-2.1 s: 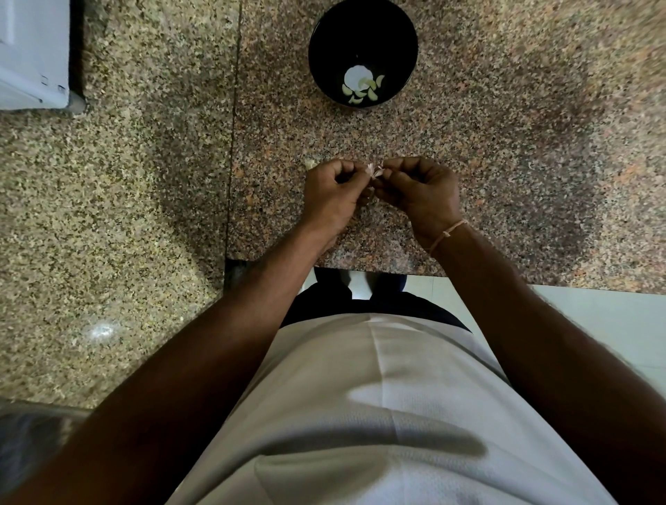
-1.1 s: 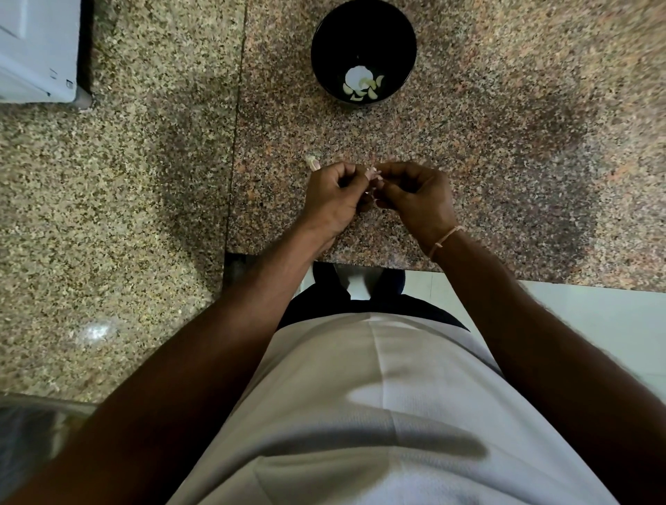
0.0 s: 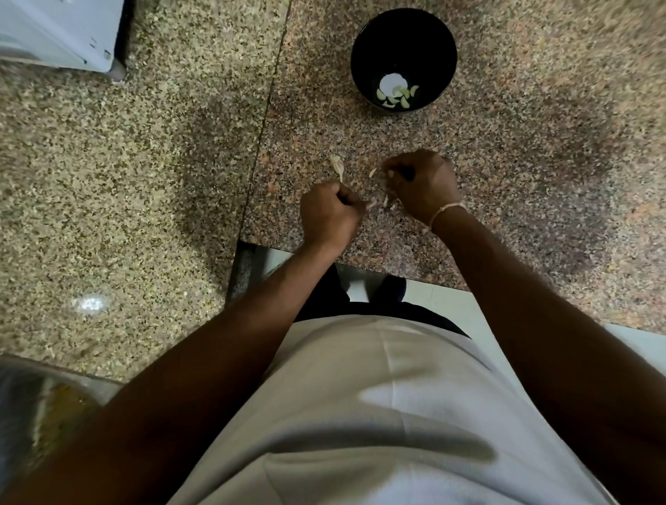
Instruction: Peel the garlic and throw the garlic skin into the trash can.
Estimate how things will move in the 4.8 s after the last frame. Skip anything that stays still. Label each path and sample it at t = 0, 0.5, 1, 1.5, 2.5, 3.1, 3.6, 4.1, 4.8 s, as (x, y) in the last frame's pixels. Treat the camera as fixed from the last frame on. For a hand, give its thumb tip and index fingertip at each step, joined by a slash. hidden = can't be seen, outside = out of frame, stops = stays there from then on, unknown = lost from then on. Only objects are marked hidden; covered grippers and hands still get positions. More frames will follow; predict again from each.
bits of papery garlic skin: (388, 202) (388, 202) (388, 202) (388, 202) (388, 202) (432, 188) (436, 183) hidden hidden
left hand: (366, 205)/(360, 206) (370, 203)/(375, 192) (356, 211)/(361, 202) (363, 221)/(368, 211) (394, 210)/(398, 210) (412, 193)/(423, 184) (422, 191)/(424, 189) (404, 186)/(403, 187) (369, 219)/(365, 222)
right hand: (398, 172)/(390, 168) (418, 198)/(405, 186) (393, 210)/(380, 190) (395, 209)/(394, 209) (432, 204)/(436, 197) (439, 201)/(442, 194) (440, 202)/(444, 194) (440, 205)/(443, 197) (405, 223)/(405, 216)

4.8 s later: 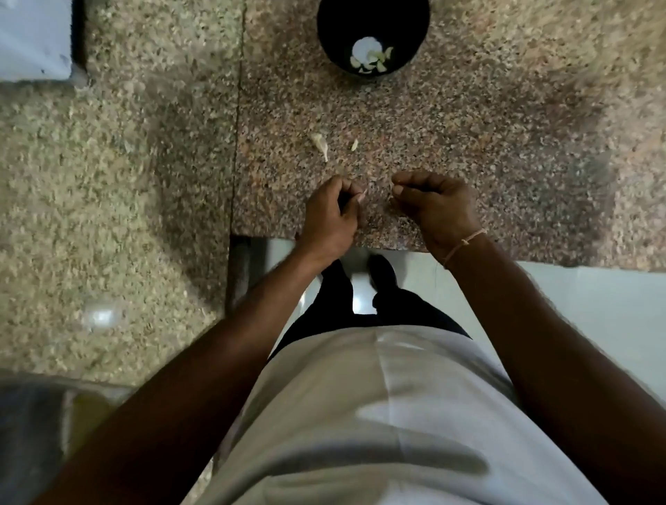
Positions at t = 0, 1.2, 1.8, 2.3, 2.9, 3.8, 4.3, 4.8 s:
bits of papery garlic skin: hidden outside (306, 477) (312, 467) hidden hidden hidden hidden
left hand: (356, 198)/(353, 201) outside (324, 470)/(322, 473) (322, 461)/(319, 464) (323, 458)/(317, 456) (322, 469)/(314, 469) stops
right hand: (394, 195)/(393, 187) outside (307, 464)/(305, 476) (313, 459)/(309, 461) (306, 459)/(301, 464) (315, 475)/(316, 476) (313, 470)/(310, 477) (321, 477)/(314, 480)

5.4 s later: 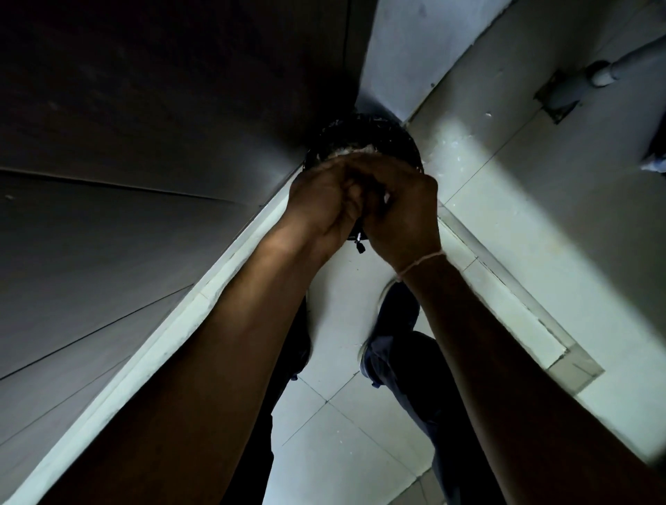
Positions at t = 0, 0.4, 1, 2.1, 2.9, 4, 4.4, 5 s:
left hand: (351, 182)/(368, 172) (345, 145)/(357, 173) unknown
right hand: (379, 179)/(359, 160) (403, 148)/(387, 150) unknown

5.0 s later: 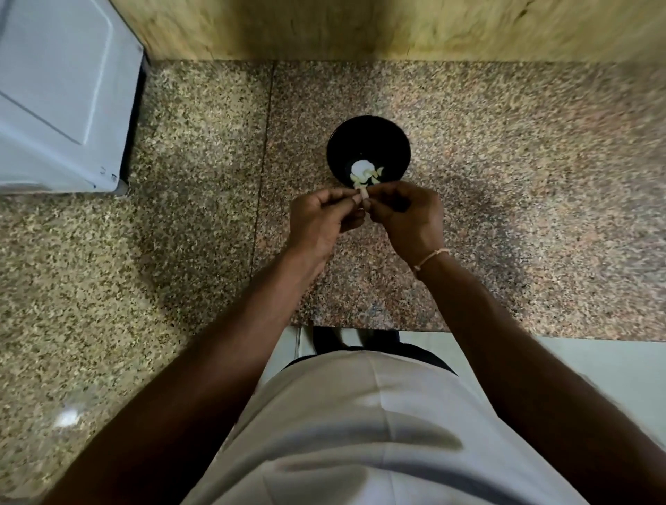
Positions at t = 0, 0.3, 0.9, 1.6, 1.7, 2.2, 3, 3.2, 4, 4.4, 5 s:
small garlic clove: (363, 193) (394, 136) (461, 107) (455, 111) (456, 111) (459, 106) (404, 163) (387, 188) (323, 244) (347, 254) (363, 254)
left hand: (357, 200)/(357, 197) (390, 150)/(389, 145) (471, 125)/(470, 133) (463, 137)/(460, 142) (464, 133)/(458, 139) (469, 133)/(470, 136) (407, 188)/(397, 188) (383, 205)/(379, 204) (313, 250)/(314, 251) (342, 260)/(344, 260) (358, 260)/(361, 272)
right hand: (366, 200)/(370, 191) (404, 153)/(404, 143) (491, 134)/(496, 115) (481, 149)/(489, 137) (480, 149)/(490, 131) (478, 140)/(489, 133) (418, 189)/(426, 184) (405, 203)/(410, 204) (331, 251)/(333, 249) (351, 257)/(349, 248) (378, 247)/(371, 249)

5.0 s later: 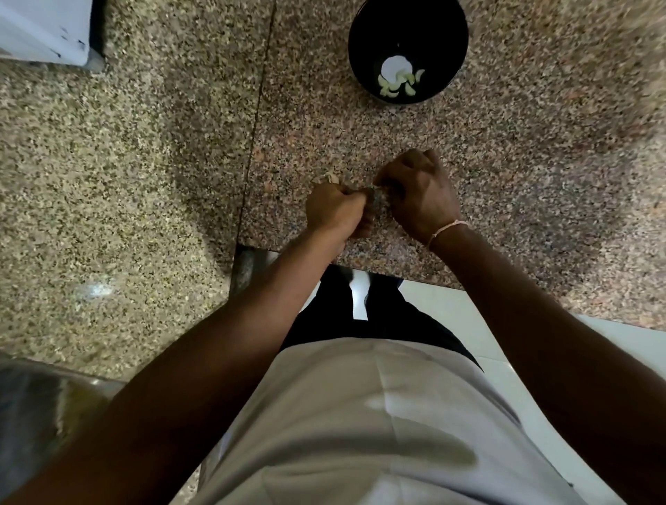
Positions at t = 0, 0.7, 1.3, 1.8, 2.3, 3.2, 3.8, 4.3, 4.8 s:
small garlic clove: (377, 188) hidden hidden hidden (379, 191) (392, 186) (409, 184) (403, 180) (407, 177)
left hand: (368, 196)/(368, 210) (364, 195)/(369, 207) (365, 189)/(368, 202) (370, 193)/(366, 207) (371, 194)/(377, 199) (383, 197)/(381, 199) (400, 192)/(401, 192) (401, 188)/(402, 188) (401, 185)/(400, 189)
right hand: (392, 183)/(384, 184) (393, 185)/(382, 183) (390, 188)/(382, 185) (388, 184)/(385, 183) (399, 185)/(388, 186) (405, 185)/(401, 178) (419, 185)/(415, 178) (415, 183)/(412, 174) (416, 181)/(413, 171)

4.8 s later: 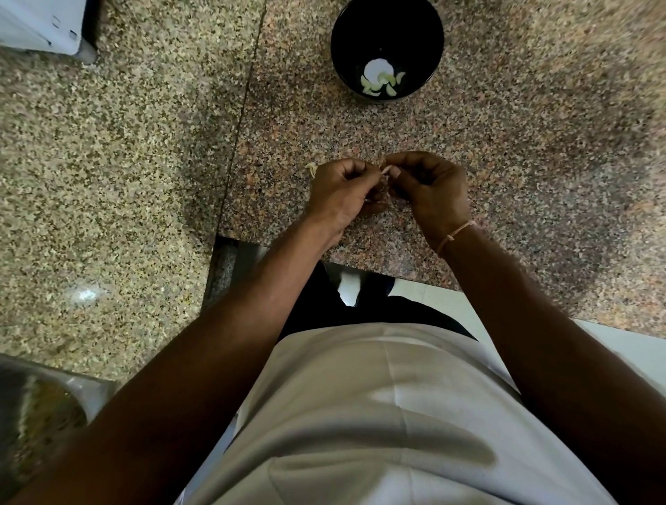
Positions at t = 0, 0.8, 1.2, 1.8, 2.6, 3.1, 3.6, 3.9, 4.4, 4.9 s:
right hand: (393, 174)/(391, 164) (392, 176)/(384, 168) (389, 174)/(388, 165) (391, 179)/(388, 163) (398, 182)/(388, 175) (394, 180)/(387, 173) (392, 181)/(386, 177) (393, 181)/(390, 175) (389, 184)/(388, 176) (382, 179)/(382, 174)

